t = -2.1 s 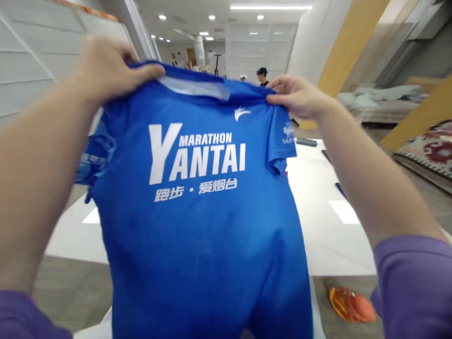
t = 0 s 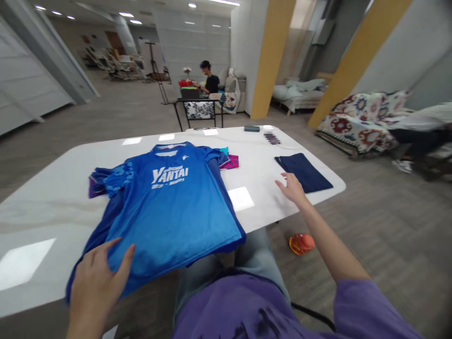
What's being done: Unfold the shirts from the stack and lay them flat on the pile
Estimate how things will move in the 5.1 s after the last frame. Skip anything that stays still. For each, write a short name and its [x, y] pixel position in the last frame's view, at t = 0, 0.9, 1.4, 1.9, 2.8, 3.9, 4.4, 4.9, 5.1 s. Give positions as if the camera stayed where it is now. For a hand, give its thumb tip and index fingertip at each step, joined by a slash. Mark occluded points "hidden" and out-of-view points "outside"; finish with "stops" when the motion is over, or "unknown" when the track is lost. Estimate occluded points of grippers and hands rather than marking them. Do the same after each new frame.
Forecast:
navy shirt with patterned shoulders: [304, 171] [288, 185] [289, 194] [288, 198] [316, 148] [397, 112] [205, 195] [176, 207] [183, 213]
right hand: [275, 185]/[279, 179] [292, 179]/[294, 176] [291, 202]/[286, 199] [299, 174]/[306, 175] [416, 49]/[379, 58] unknown

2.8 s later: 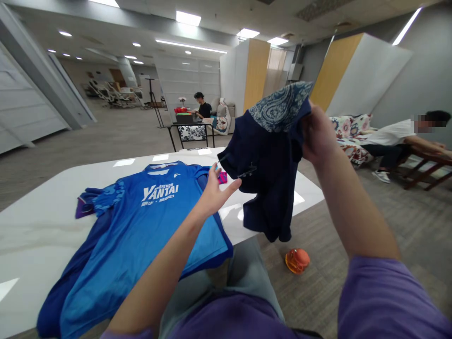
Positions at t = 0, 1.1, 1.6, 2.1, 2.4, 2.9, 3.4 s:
navy shirt with patterned shoulders: [268, 160] [268, 138] [187, 202] [162, 222] [170, 230] [143, 228] [143, 228]
left hand: [235, 179]/[220, 165] [119, 164]/[144, 160] unknown

